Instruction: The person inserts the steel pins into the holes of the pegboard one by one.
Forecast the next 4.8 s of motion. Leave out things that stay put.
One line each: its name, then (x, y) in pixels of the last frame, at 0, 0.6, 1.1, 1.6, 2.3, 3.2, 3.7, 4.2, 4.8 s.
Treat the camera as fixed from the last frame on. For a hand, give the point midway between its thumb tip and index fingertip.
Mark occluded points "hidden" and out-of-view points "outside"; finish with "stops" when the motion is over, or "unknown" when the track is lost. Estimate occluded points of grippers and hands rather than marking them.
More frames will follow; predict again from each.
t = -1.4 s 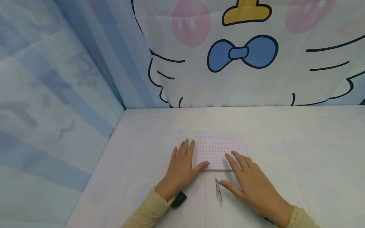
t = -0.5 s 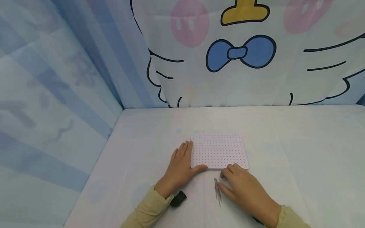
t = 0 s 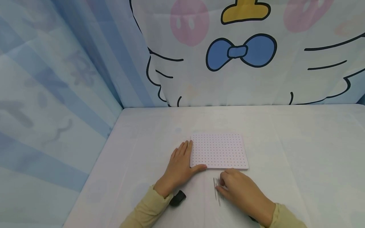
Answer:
thin steel pin: (220, 185) (219, 182) (218, 182) (218, 182) (219, 169) (223, 155) (222, 148) stops
right hand: (220, 187) (224, 185) (223, 186) (222, 184) (221, 173) (223, 154) (222, 149) stops

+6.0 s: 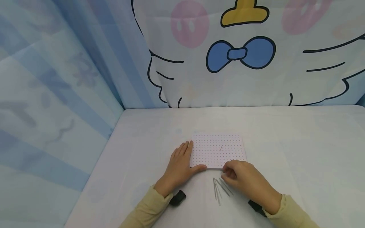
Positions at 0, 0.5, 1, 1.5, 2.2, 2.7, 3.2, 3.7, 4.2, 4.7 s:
thin steel pin: (227, 186) (227, 186) (223, 182) (221, 180) (225, 170) (228, 159) (229, 152) (226, 149) stops
right hand: (223, 176) (224, 182) (226, 182) (226, 181) (228, 170) (229, 160) (230, 152) (227, 150) stops

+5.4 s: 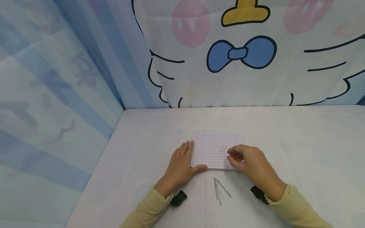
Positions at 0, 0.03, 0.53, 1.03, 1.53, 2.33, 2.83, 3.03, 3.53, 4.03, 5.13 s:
thin steel pin: (224, 188) (224, 188) (224, 188) (224, 188) (220, 182) (219, 182) (219, 182) (219, 180) (225, 165) (230, 157) (228, 148)
right hand: (229, 156) (229, 157) (223, 171) (221, 180) (223, 183) (224, 185) (222, 183) (223, 179) (227, 166) (231, 158) (229, 148)

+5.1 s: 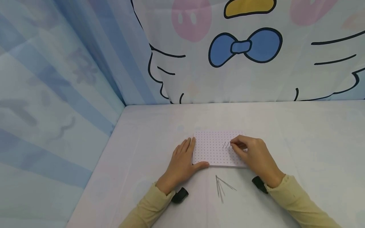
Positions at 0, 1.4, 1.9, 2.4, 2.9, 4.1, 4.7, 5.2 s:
thin steel pin: (227, 184) (227, 184) (227, 184) (227, 184) (223, 179) (221, 174) stops
right hand: (232, 146) (235, 147) (231, 160) (225, 174) (226, 181) (227, 177) stops

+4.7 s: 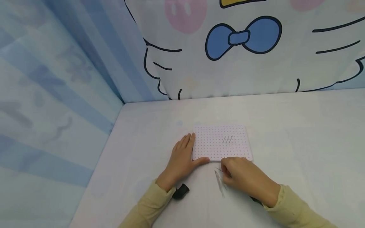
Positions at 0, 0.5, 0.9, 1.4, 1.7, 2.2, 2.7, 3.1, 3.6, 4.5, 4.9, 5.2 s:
thin steel pin: (220, 170) (222, 170) (227, 163) (229, 154) (234, 147) (236, 142) stops
right hand: (226, 173) (226, 173) (229, 167) (231, 155) (235, 148) (238, 143) (236, 142) (235, 142) (235, 141) (237, 144) (234, 153) (230, 162)

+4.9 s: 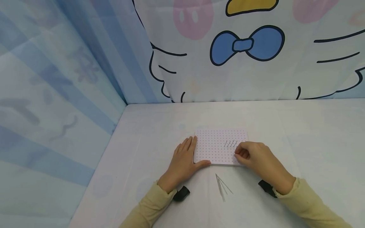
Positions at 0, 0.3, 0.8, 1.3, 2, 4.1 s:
thin steel pin: (226, 186) (226, 186) (226, 186) (223, 179) (223, 180) (236, 152)
right hand: (236, 156) (231, 165) (226, 178) (228, 180) (230, 182) (237, 153)

